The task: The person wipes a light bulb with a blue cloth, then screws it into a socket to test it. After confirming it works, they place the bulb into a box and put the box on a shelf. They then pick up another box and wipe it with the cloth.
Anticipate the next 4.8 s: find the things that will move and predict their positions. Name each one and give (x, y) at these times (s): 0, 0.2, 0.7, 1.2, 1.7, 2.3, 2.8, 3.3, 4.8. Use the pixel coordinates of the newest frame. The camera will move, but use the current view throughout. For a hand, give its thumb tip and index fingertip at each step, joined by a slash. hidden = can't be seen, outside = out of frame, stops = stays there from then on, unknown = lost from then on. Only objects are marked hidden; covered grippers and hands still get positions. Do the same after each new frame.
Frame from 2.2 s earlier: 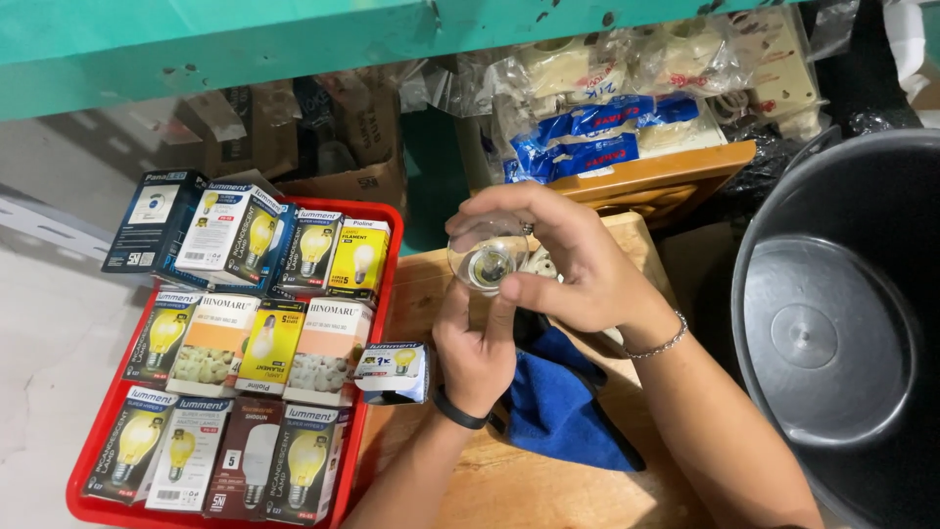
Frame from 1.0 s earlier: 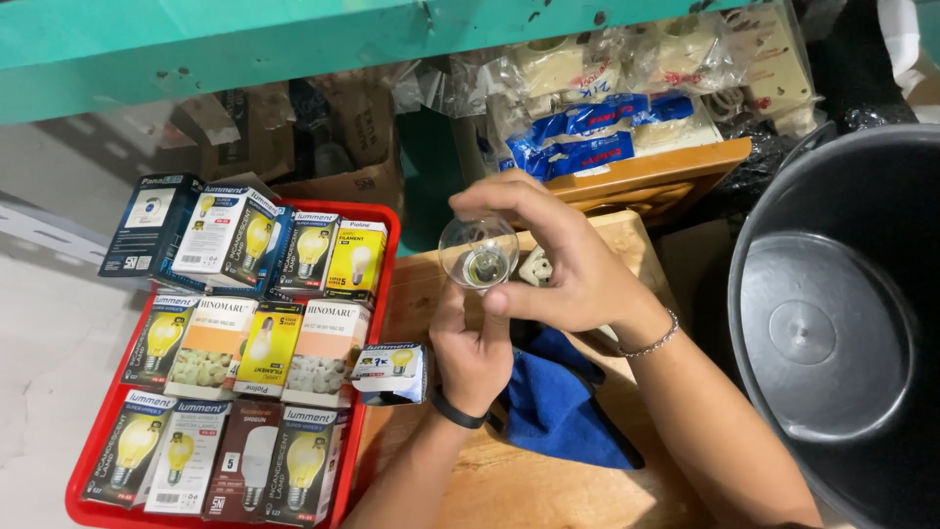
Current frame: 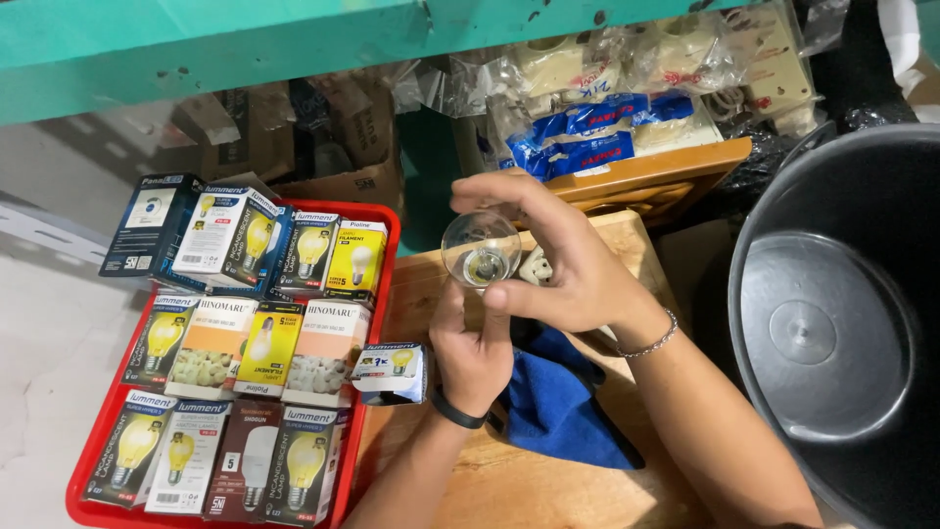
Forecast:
right hand: (489, 294)/(459, 187) (483, 288)/(459, 189) (483, 291)/(464, 185) (472, 299)/(467, 199) (469, 299)/(466, 211) (568, 257)/(562, 252) (576, 294)/(584, 294) (573, 298)/(581, 307) (577, 295)/(583, 298)

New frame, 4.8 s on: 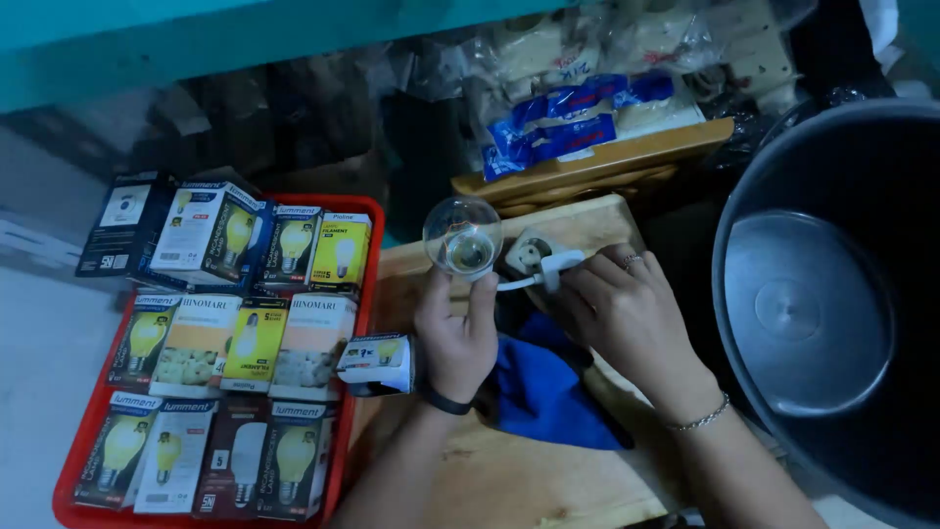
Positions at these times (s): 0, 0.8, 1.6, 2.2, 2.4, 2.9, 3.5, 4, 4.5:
left hand: (487, 272)/(473, 241) (473, 290)/(477, 284) (484, 278)/(472, 246) (470, 281)/(472, 249) (487, 278)/(476, 254) (486, 282)/(467, 246) (483, 282)/(476, 253) (487, 281)/(478, 263) (492, 295)/(457, 266)
right hand: (565, 282)/(571, 284) (417, 284)/(438, 194) (437, 299)/(432, 194) (441, 273)/(446, 199) (435, 302)/(432, 200) (438, 312)/(441, 188) (463, 285)/(440, 200) (440, 306)/(437, 190) (443, 318)/(444, 205)

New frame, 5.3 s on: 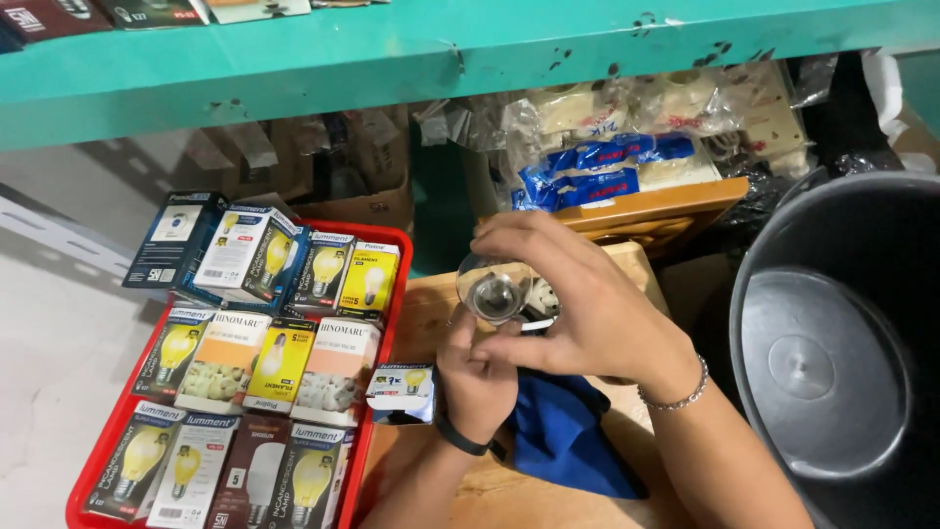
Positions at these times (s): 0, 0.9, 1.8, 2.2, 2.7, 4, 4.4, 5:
clear glass light bulb: (493, 285) (491, 281) (498, 274) (505, 269) (532, 270) (439, 364) (416, 411) (423, 377)
left hand: (512, 320)/(501, 301) (498, 318)/(491, 282) (507, 316)/(490, 277) (524, 317)/(495, 260) (538, 408)/(475, 326) (423, 429)/(400, 387) (428, 415)/(399, 393) (446, 434)/(403, 389)
right hand: (475, 352)/(476, 250) (477, 327)/(474, 247) (485, 315)/(484, 241) (497, 308)/(485, 232) (530, 315)/(544, 223) (439, 406)/(445, 316) (423, 449)/(409, 359) (421, 414)/(418, 334)

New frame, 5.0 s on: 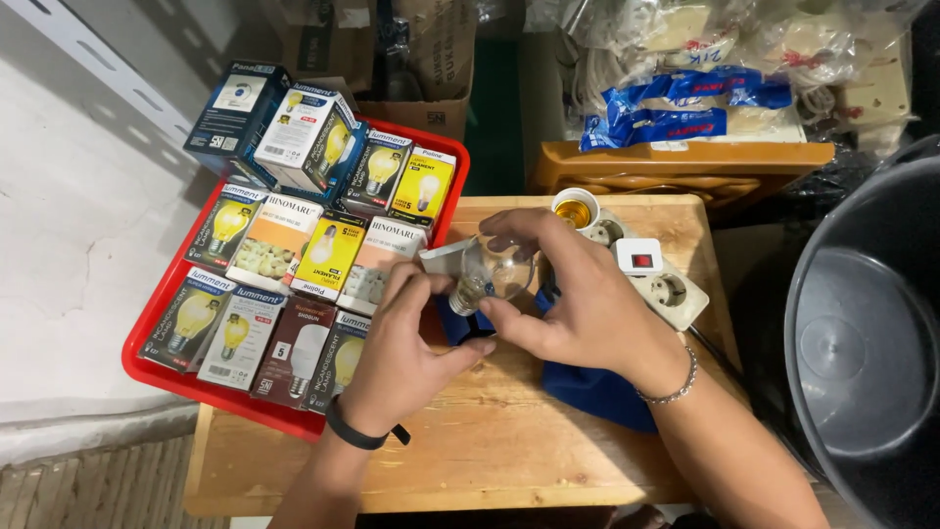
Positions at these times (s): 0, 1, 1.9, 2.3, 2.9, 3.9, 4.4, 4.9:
Lumment bulb box marked 7K: (461, 297) (458, 297) (449, 276) (429, 272) (449, 288) (481, 301) (495, 307) (489, 305)
left hand: (492, 342)/(455, 292) (487, 341)/(456, 283) (468, 322)/(415, 266) (446, 310)/(400, 263) (459, 312)/(433, 256) (438, 347)/(428, 298) (441, 329)/(464, 289) (442, 318)/(470, 290)
right hand: (488, 306)/(494, 230) (470, 324)/(468, 261) (455, 326)/(458, 273) (462, 304)/(465, 234) (468, 314)/(471, 281) (495, 335)/(495, 298) (507, 337)/(519, 310) (503, 334)/(505, 292)

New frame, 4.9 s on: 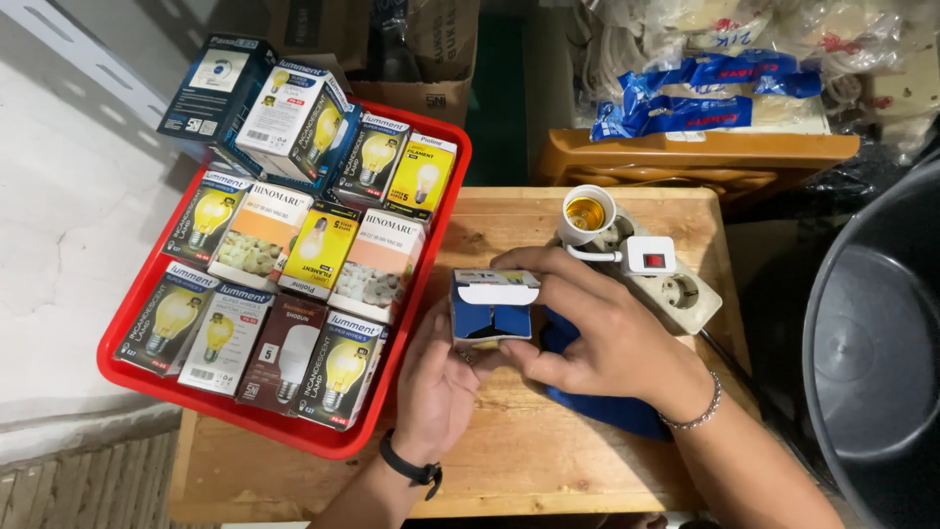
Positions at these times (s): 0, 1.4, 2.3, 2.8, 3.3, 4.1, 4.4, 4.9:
Lumment bulb box marked 7K: (492, 310) (481, 317) (472, 310) (478, 309) (476, 298) (475, 271) (488, 277) (500, 274)
left hand: (440, 320)/(470, 289) (447, 331)/(462, 290) (430, 309)/(471, 284) (441, 314)/(481, 288) (440, 306)/(481, 281) (457, 321)/(470, 253) (482, 358)/(457, 261) (485, 357)/(450, 254)
right hand: (508, 348)/(510, 299) (499, 358)/(499, 305) (490, 388)/(477, 308) (500, 327)/(493, 308) (492, 340)/(491, 306) (492, 330)/(489, 255) (495, 339)/(500, 258) (505, 348)/(521, 243)

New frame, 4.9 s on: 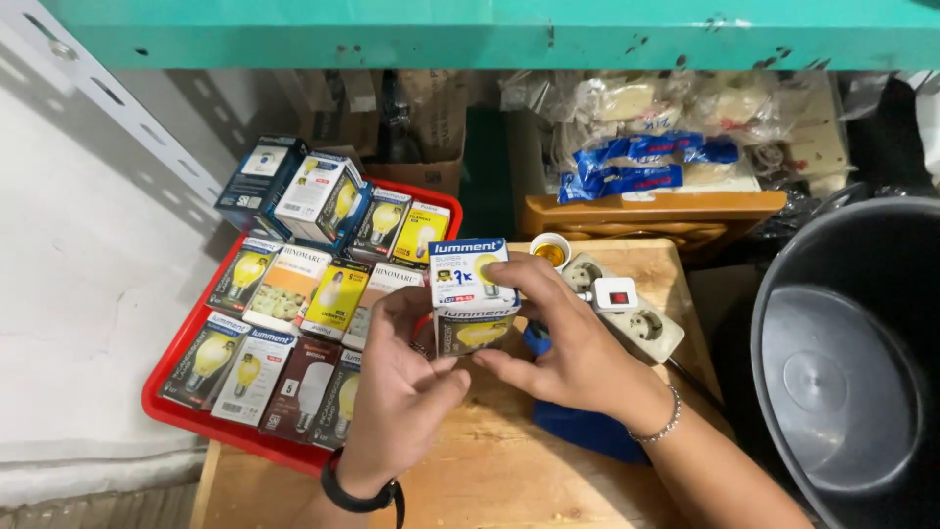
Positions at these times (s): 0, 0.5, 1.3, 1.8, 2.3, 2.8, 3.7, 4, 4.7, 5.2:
Lumment bulb box marked 7K: (473, 295) (511, 200) outside outside outside outside outside stops
left hand: (468, 367)/(439, 287) (492, 274)/(452, 186) (553, 40)/outside (561, 36)/outside (560, 14)/outside (565, 11)/outside (525, 19)/(535, 4) (374, 183)/(394, 183) (350, 355)/(345, 338) (360, 360)/(352, 343)
right hand: (483, 359)/(490, 276) (517, 280)/(541, 168) outside outside outside outside outside (412, 174)/(419, 152) (349, 338)/(348, 323) (352, 342)/(344, 330)

